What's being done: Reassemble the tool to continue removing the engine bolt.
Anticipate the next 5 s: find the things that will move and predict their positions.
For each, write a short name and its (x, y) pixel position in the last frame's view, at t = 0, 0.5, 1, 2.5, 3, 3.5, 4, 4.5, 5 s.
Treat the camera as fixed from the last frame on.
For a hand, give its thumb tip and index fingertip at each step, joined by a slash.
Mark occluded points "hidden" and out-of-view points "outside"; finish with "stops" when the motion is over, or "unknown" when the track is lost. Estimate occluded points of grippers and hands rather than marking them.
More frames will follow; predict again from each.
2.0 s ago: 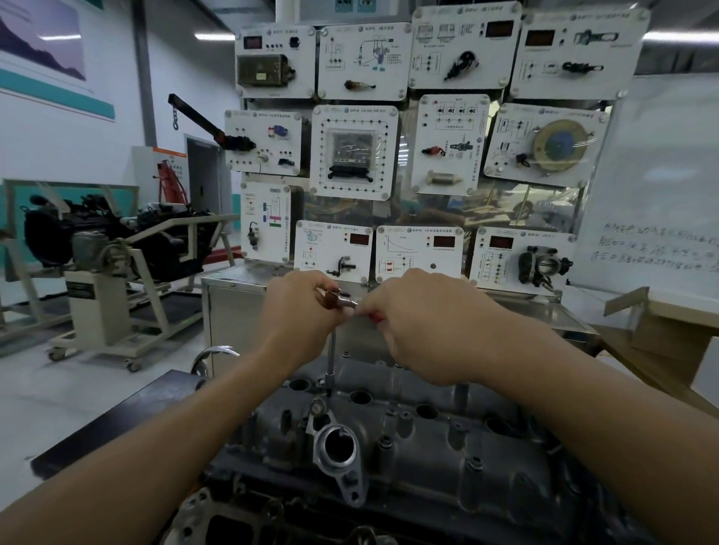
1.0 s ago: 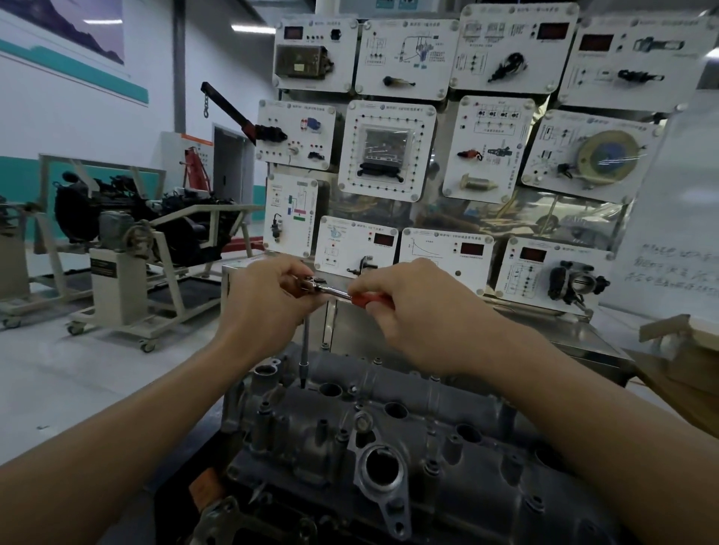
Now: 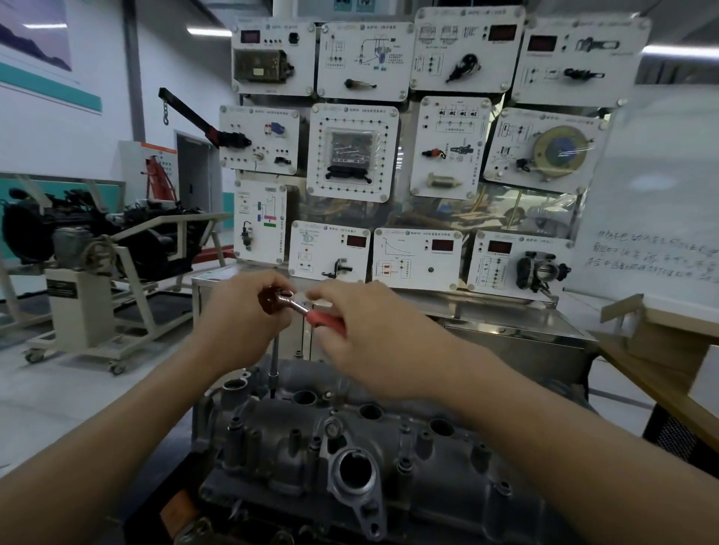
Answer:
red-handled ratchet wrench with socket extension: (301, 309) (301, 303) (327, 304) (317, 294) (313, 300) (316, 292) (311, 292) (331, 299) (319, 298)
left hand: (290, 310)/(299, 296) (312, 319)/(300, 304) (334, 303)/(313, 305) (285, 314)/(296, 306) (291, 307)/(291, 300) (292, 312)/(293, 307) (279, 304)/(293, 309) (298, 314)/(295, 300) (290, 307)/(296, 312)
right hand: (313, 327)/(303, 319) (323, 313)/(312, 314) (369, 308)/(342, 306) (346, 300)/(333, 288) (356, 330)/(325, 304) (361, 297)/(351, 289) (351, 302)/(348, 295) (364, 310)/(359, 299) (341, 311)/(345, 300)

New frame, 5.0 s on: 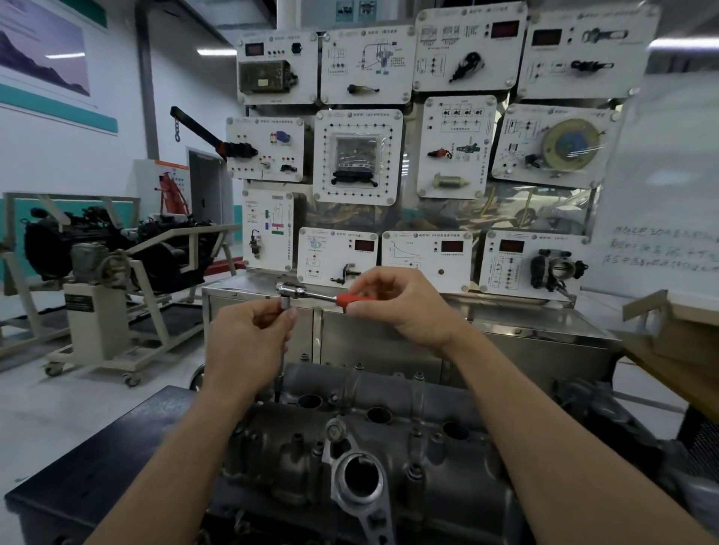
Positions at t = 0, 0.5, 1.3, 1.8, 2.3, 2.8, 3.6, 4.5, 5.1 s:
red-handled ratchet wrench with socket extension: (321, 297) (317, 296) (315, 291) (318, 297) (318, 292) (316, 299) (315, 295) (299, 287) (291, 306)
left hand: (292, 307)/(297, 312) (290, 308)/(288, 313) (282, 308)/(293, 305) (291, 315)/(296, 315) (295, 315)/(308, 313) (289, 311)/(293, 306) (288, 310)/(296, 305) (278, 305)/(295, 304) (286, 312)/(293, 297)
right hand: (343, 309)/(348, 297) (353, 308)/(346, 291) (353, 291)/(353, 288) (343, 306)/(345, 301) (335, 289)/(336, 295) (326, 311)/(327, 308) (330, 295)/(333, 296) (333, 297)/(303, 289) (268, 322)/(292, 326)

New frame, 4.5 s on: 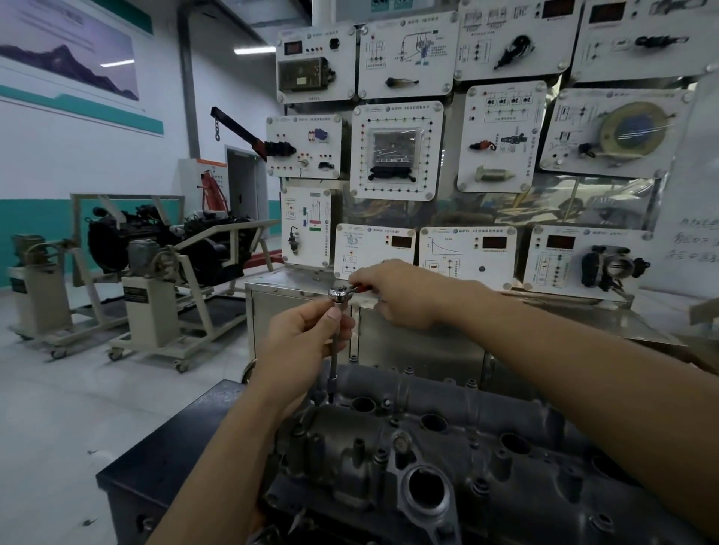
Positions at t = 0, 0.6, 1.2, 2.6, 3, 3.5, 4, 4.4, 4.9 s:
red-handled ratchet wrench with socket extension: (352, 291) (349, 313) (365, 293) (357, 291) (366, 336) (370, 308) (346, 289) (357, 329) (349, 290)
right hand: (384, 301)/(354, 293) (335, 333)/(355, 335) (397, 301)/(365, 294) (383, 296)/(361, 295) (349, 315)/(377, 344) (387, 298)/(379, 312) (382, 304)/(340, 281) (327, 313)/(379, 334) (389, 307)/(350, 273)

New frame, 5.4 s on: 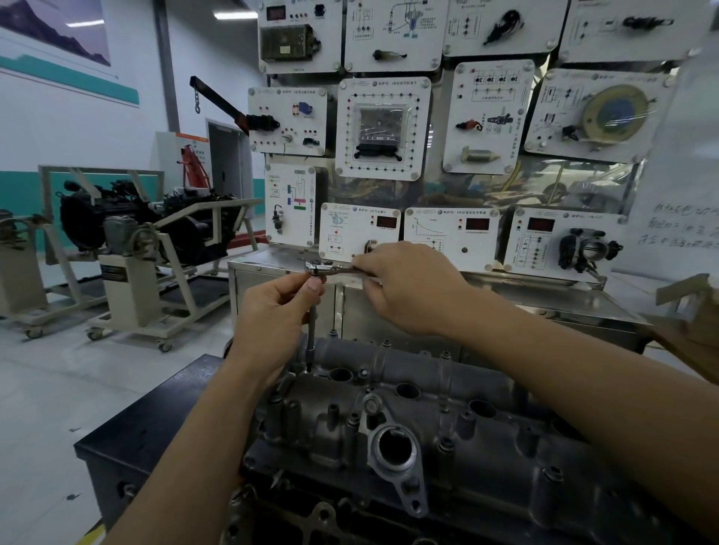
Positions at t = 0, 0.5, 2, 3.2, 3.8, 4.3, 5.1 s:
red-handled ratchet wrench with socket extension: (343, 270) (347, 283) (347, 282) (337, 280) (346, 266) (349, 283) (342, 264)
left hand: (311, 279)/(323, 276) (315, 277)/(319, 277) (321, 277)/(329, 277) (314, 276)/(326, 280) (319, 282)/(339, 284) stops
right hand: (361, 273)/(353, 264) (330, 279)/(363, 300) (349, 294)/(352, 286) (345, 284)/(345, 284) (389, 286)/(355, 258) (342, 299)/(373, 303) (373, 291)/(349, 251)

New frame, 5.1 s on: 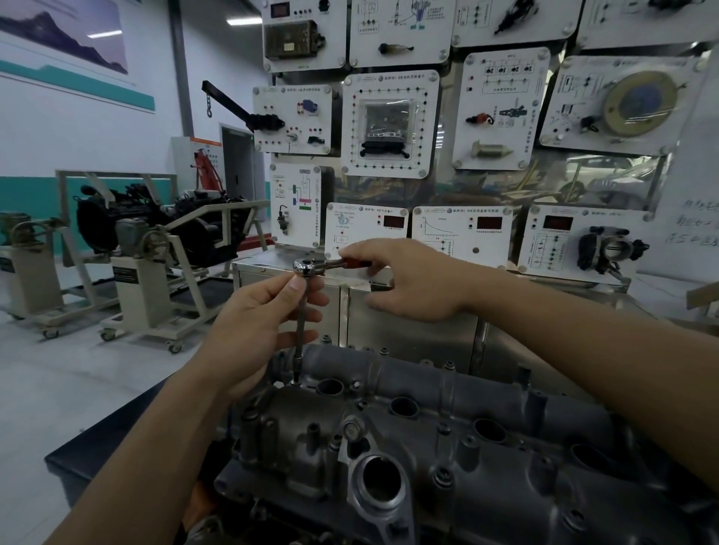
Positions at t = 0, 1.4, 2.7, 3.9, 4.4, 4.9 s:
red-handled ratchet wrench with socket extension: (331, 264) (337, 271) (332, 282) (335, 277) (340, 268) (335, 264)
right hand: (367, 293)/(341, 250) (347, 274)/(362, 277) (328, 286)/(357, 297) (342, 281)/(354, 283) (368, 268)/(358, 267) (356, 294)/(345, 254)

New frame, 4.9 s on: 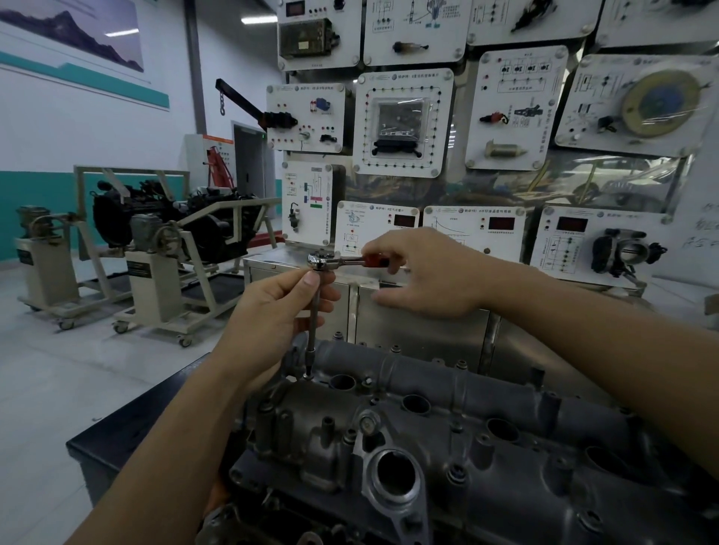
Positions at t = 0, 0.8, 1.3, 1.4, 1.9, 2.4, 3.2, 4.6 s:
left hand: (312, 272)/(339, 278) (325, 280)/(342, 278) (312, 271)/(337, 281) (316, 270)/(337, 280) (332, 282)/(340, 282) (306, 273)/(333, 278) (320, 274)/(338, 280) (313, 273)/(339, 272)
right hand: (370, 291)/(359, 252) (379, 263)/(353, 255) (360, 291)/(353, 246) (357, 273)/(368, 270) (376, 273)/(379, 275) (374, 292)/(353, 243) (379, 266)/(372, 268) (385, 286)/(349, 243)

